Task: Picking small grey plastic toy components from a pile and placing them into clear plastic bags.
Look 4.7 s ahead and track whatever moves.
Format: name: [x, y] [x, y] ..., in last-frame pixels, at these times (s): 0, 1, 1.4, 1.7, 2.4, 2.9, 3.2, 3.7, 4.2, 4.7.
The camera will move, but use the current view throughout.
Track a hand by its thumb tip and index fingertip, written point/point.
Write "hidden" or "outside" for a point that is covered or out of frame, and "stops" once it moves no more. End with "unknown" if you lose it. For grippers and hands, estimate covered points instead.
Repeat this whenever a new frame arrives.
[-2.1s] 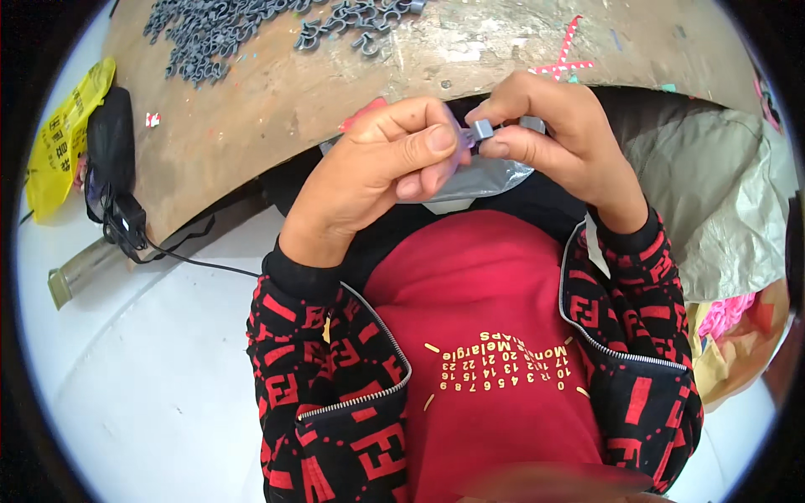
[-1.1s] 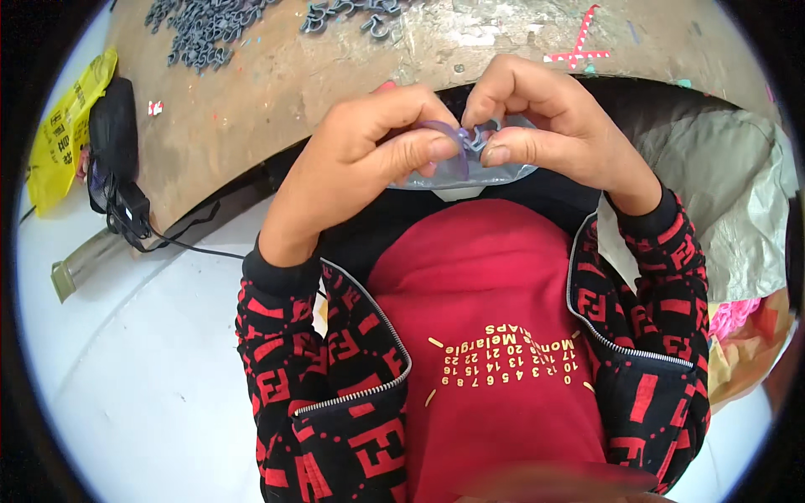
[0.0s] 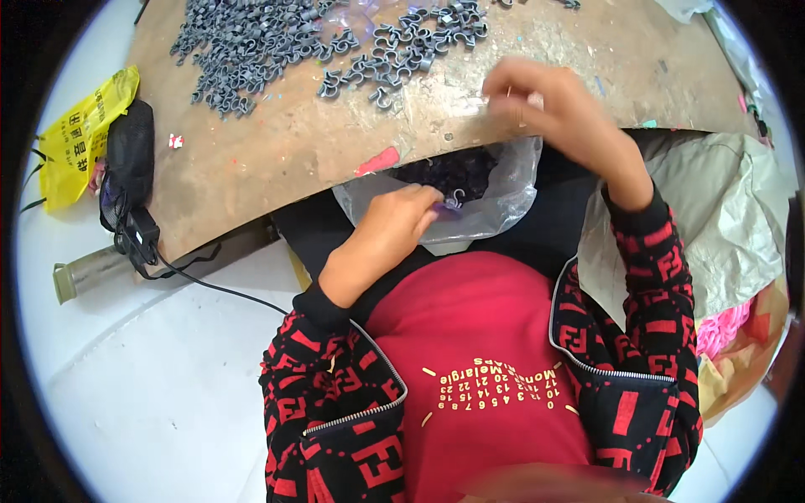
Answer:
translucent purple suction cup: hidden [376, 36] [445, 138] [489, 150] [423, 166] [415, 155] [439, 163] [438, 151] [441, 157] [444, 151]
grey plastic clip: hidden hidden hidden hidden hidden [495, 57] [478, 101] [475, 128] [461, 141] [466, 148]
left hand: [434, 215]/[436, 198] [366, 40]/[352, 26] [432, 138]/[435, 139] [476, 169]/[467, 145] [405, 156]/[409, 168] [403, 165]/[412, 161] [444, 165]/[432, 148] [433, 157]/[444, 128] [441, 158]/[440, 135] [443, 151]/[454, 142]
right hand: [500, 106]/[497, 91] [477, 42]/[468, 25] [477, 148]/[458, 111] [499, 162]/[493, 144] [486, 46]/[484, 38] [501, 63]/[485, 45] [485, 115]/[474, 96] [484, 133]/[476, 104] [474, 147]/[465, 126] [480, 156]/[470, 135]

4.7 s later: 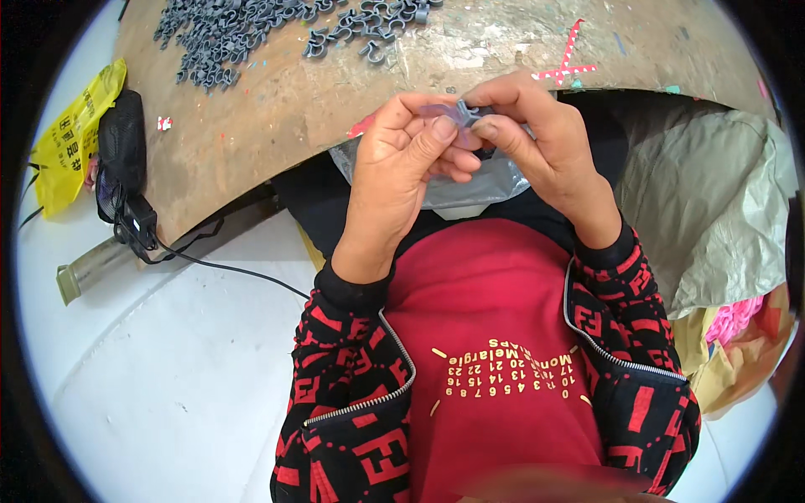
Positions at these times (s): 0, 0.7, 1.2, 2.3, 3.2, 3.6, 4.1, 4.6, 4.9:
translucent purple suction cup: [444, 117] [456, 132] [461, 138] [457, 150] [472, 227] [453, 204] [469, 216] [466, 165] [476, 133]
grey plastic clip: [469, 113] [487, 126] [506, 122] [479, 141] [507, 230] [475, 204] [490, 217] [480, 168] [485, 130]
left hand: [442, 118]/[455, 105] [448, 127]/[455, 126] [457, 136]/[470, 131] [460, 140]/[465, 156] [475, 218]/[474, 222] [458, 202]/[456, 204] [475, 209]/[470, 208] [477, 164]/[469, 163] [487, 131]/[472, 136]
right hand: [485, 122]/[474, 98] [498, 136]/[486, 122] [515, 130]/[499, 128] [493, 153]/[485, 129] [518, 239]/[518, 214] [486, 209]/[485, 198] [497, 224]/[501, 205] [489, 177]/[488, 161] [493, 140]/[488, 127]

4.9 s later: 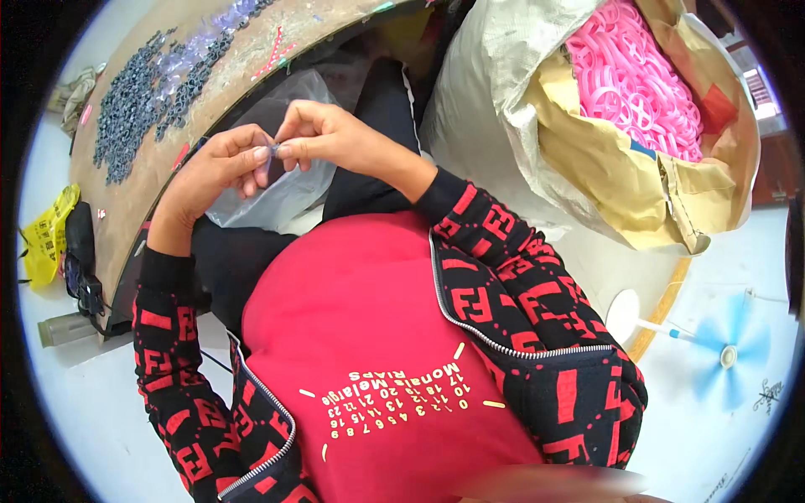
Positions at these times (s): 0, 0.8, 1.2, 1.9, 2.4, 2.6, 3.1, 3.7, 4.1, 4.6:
translucent purple suction cup: [268, 155] [272, 183] [266, 199] [257, 205] [262, 218] [254, 217] [248, 213] [241, 207] [244, 209] [211, 203]
grey plastic clip: [277, 150] [282, 176] [273, 188] [261, 192] [267, 203] [262, 203] [253, 199] [248, 191] [249, 192] [210, 184]
left hand: [271, 147]/[271, 160] [270, 183]/[275, 187] [264, 202]/[268, 202] [252, 208]/[257, 208] [256, 215]/[261, 220] [250, 216]/[256, 220] [242, 211]/[249, 216] [236, 203]/[244, 206] [237, 204]/[245, 200] [207, 210]/[207, 194]
right hand: [283, 154]/[284, 147] [282, 174]/[282, 167] [274, 189]/[271, 178] [261, 198]/[258, 186] [268, 208]/[264, 200] [262, 205]/[260, 197] [255, 205]/[252, 194] [248, 199]/[249, 188] [250, 201]/[248, 187] [215, 197]/[207, 177]

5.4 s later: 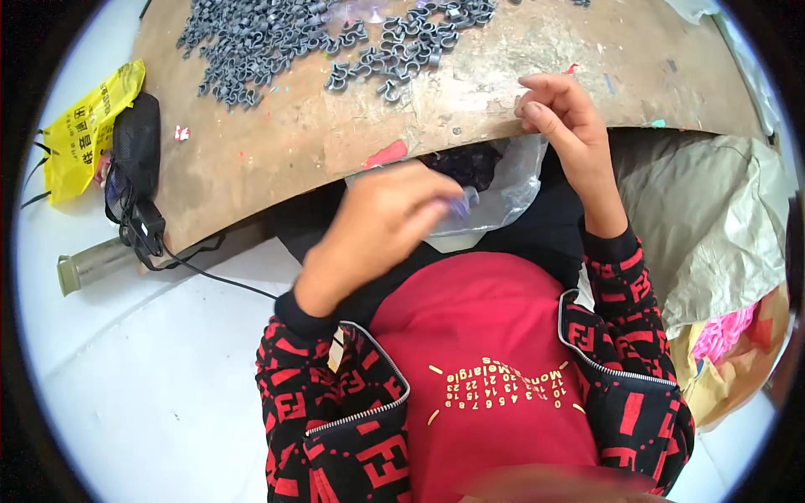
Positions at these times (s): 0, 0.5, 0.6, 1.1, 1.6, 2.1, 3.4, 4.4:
translucent purple suction cup: hidden hidden hidden outside [408, 139] [444, 153] [474, 147] [467, 149]
grey plastic clip: hidden hidden hidden [440, 38] [451, 87] [485, 145] [474, 125] [488, 141]
left hand: [435, 204]/[447, 193] [415, 150]/[421, 123] [378, 76]/[376, 55] outside [402, 130]/[399, 109] [441, 151]/[437, 138] [457, 151]/[467, 128] [466, 151]/[465, 138]
right hand: [531, 110]/[521, 86] [459, 64]/[450, 43] [437, 62]/[430, 43] [445, 46]/[438, 32] [467, 87]/[451, 68] [493, 151]/[487, 128] [497, 137]/[493, 130] [504, 147]/[494, 125]

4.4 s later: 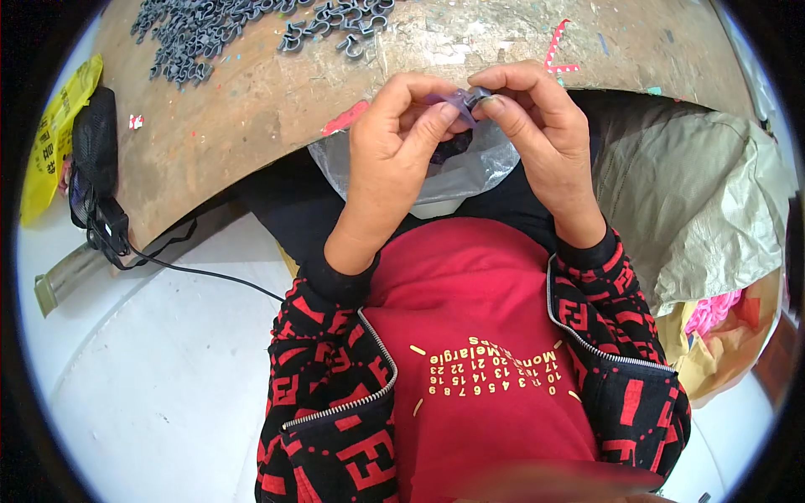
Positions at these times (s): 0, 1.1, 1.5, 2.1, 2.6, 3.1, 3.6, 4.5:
translucent purple suction cup: [453, 106] [449, 107] [438, 116] [439, 118] [452, 143] [464, 159] [446, 180] [411, 168]
grey plastic clip: [475, 97] [476, 97] [453, 103] [457, 105] [467, 132] [471, 145] [465, 167] [419, 156]
left hand: [451, 107]/[450, 95] [442, 100]/[451, 104] [427, 117]/[432, 107] [427, 110]/[434, 107] [442, 135]/[442, 133] [445, 159]/[441, 151] [445, 174]/[441, 177] [403, 173]/[409, 157]
right hand: [493, 103]/[481, 80] [491, 109]/[482, 77] [475, 107]/[470, 87] [474, 114]/[460, 93] [484, 136]/[471, 115] [479, 162]/[485, 138] [470, 192]/[482, 160] [461, 113]/[452, 92]

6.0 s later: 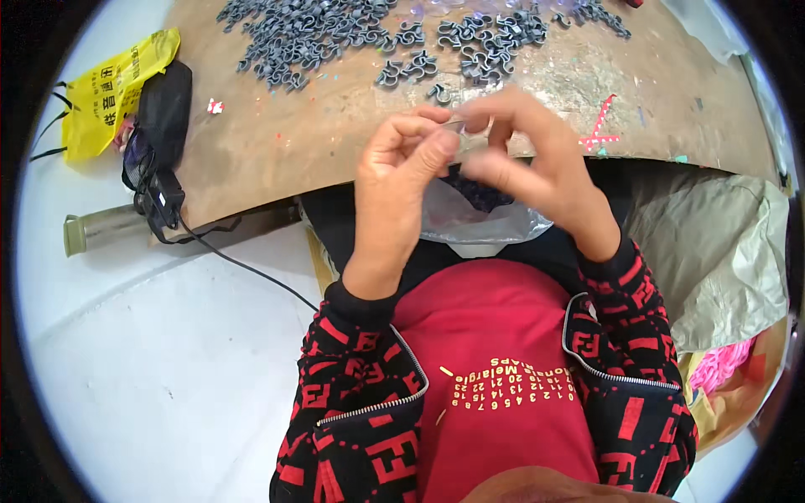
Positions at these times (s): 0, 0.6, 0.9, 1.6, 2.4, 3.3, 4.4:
translucent purple suction cup: [452, 127] [428, 153] [410, 140] [484, 146] [496, 147] [498, 155] [500, 162]
grey plastic clip: [438, 94] [438, 94] [454, 94] [501, 138] [515, 146] [534, 132] [527, 150]
left hand: [442, 131]/[438, 133] [422, 154]/[429, 135] [401, 140]/[411, 116] [476, 145]/[473, 127] [492, 149]/[498, 146] [492, 151]/[500, 147] [501, 160]/[503, 152]
right hand: [480, 146]/[467, 113] [474, 107]/[458, 82] [463, 94]/[445, 79] [506, 151]/[497, 128] [529, 158]/[525, 138] [541, 145]/[530, 127] [537, 155]/[533, 138]

